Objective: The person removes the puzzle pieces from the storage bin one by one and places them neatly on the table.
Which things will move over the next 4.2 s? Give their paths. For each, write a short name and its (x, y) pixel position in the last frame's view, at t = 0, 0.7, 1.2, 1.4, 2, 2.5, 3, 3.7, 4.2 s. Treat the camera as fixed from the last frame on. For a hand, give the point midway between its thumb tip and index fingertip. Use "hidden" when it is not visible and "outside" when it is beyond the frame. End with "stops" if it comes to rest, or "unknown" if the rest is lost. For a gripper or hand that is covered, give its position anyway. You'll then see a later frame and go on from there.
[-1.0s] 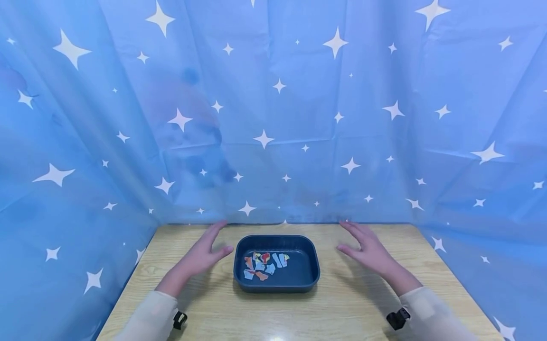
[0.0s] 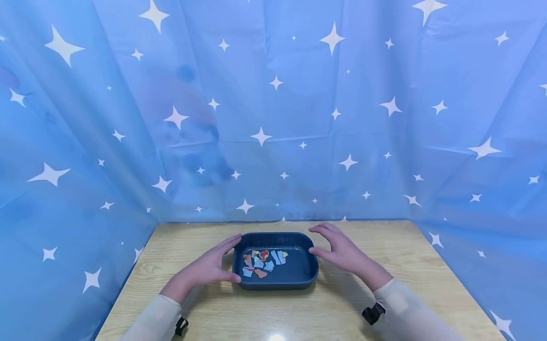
light blue puzzle piece with yellow patch: (282, 256) (282, 256) (282, 256) (282, 256) (283, 256) (283, 253) (293, 241) (325, 236) (328, 241)
right hand: (316, 241) (291, 255) (287, 258) (286, 259) (286, 261) (287, 255) (296, 243) (328, 237) (333, 243)

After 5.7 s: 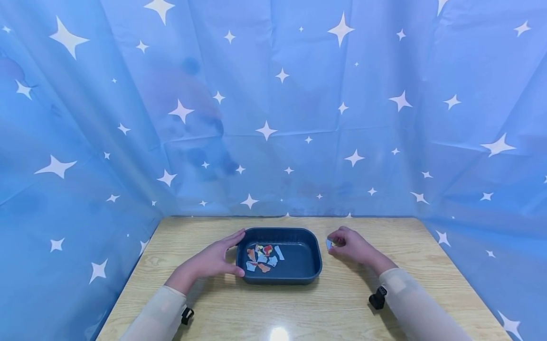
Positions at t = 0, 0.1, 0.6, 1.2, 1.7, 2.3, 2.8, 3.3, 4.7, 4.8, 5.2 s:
narrow light blue puzzle piece: (279, 252) (279, 252) (279, 252) (279, 252) (279, 252) (279, 252) (280, 253) (279, 243) (330, 236) (334, 238) (339, 243)
right hand: (335, 244) (333, 241) (317, 232) (298, 241) (286, 251) (284, 253) (284, 253) (285, 243) (336, 236) (340, 239) (346, 245)

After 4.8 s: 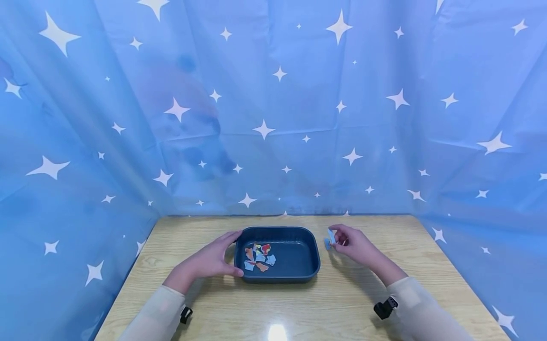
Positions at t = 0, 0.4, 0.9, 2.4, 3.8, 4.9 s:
wide light blue puzzle piece: (270, 260) (270, 260) (270, 260) (270, 260) (271, 258) (285, 241)
right hand: (338, 237) (344, 243) (344, 245) (301, 240) (277, 260) (292, 243)

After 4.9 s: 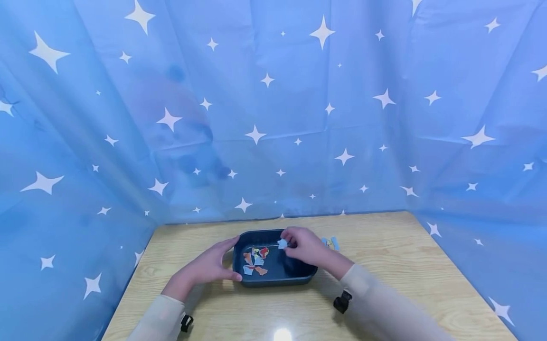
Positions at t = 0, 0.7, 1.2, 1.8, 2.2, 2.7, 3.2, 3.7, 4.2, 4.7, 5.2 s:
wide light blue puzzle piece: (282, 243) (323, 230) (338, 233) (344, 240) stops
right hand: (289, 245) (330, 230) (345, 233) (352, 242) (351, 243) (349, 244) (349, 243) (337, 235) (298, 242) (275, 256) (264, 268)

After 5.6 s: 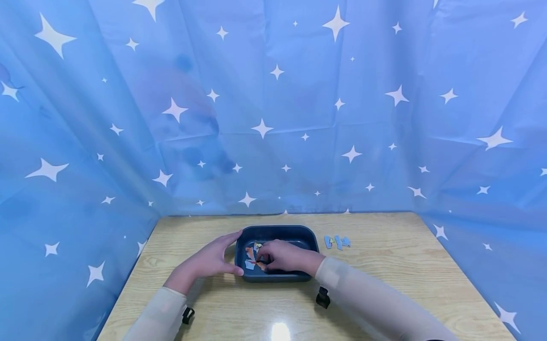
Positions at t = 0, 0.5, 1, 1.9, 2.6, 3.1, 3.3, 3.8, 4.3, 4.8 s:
orange puzzle piece: (262, 266) (261, 266) (263, 264) (280, 244) (313, 230) (340, 229) (347, 232) (355, 240) stops
right hand: (266, 266) (267, 267) (268, 265) (285, 246) (318, 231) (344, 230) (351, 232) (360, 239) (360, 244) (359, 244)

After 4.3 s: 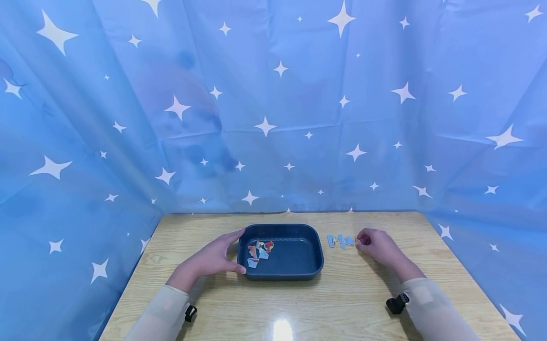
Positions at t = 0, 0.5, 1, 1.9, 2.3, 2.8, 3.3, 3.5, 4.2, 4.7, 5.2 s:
right hand: (364, 244) (362, 243) (360, 242) (328, 229) (308, 233) (287, 240) (275, 247) stops

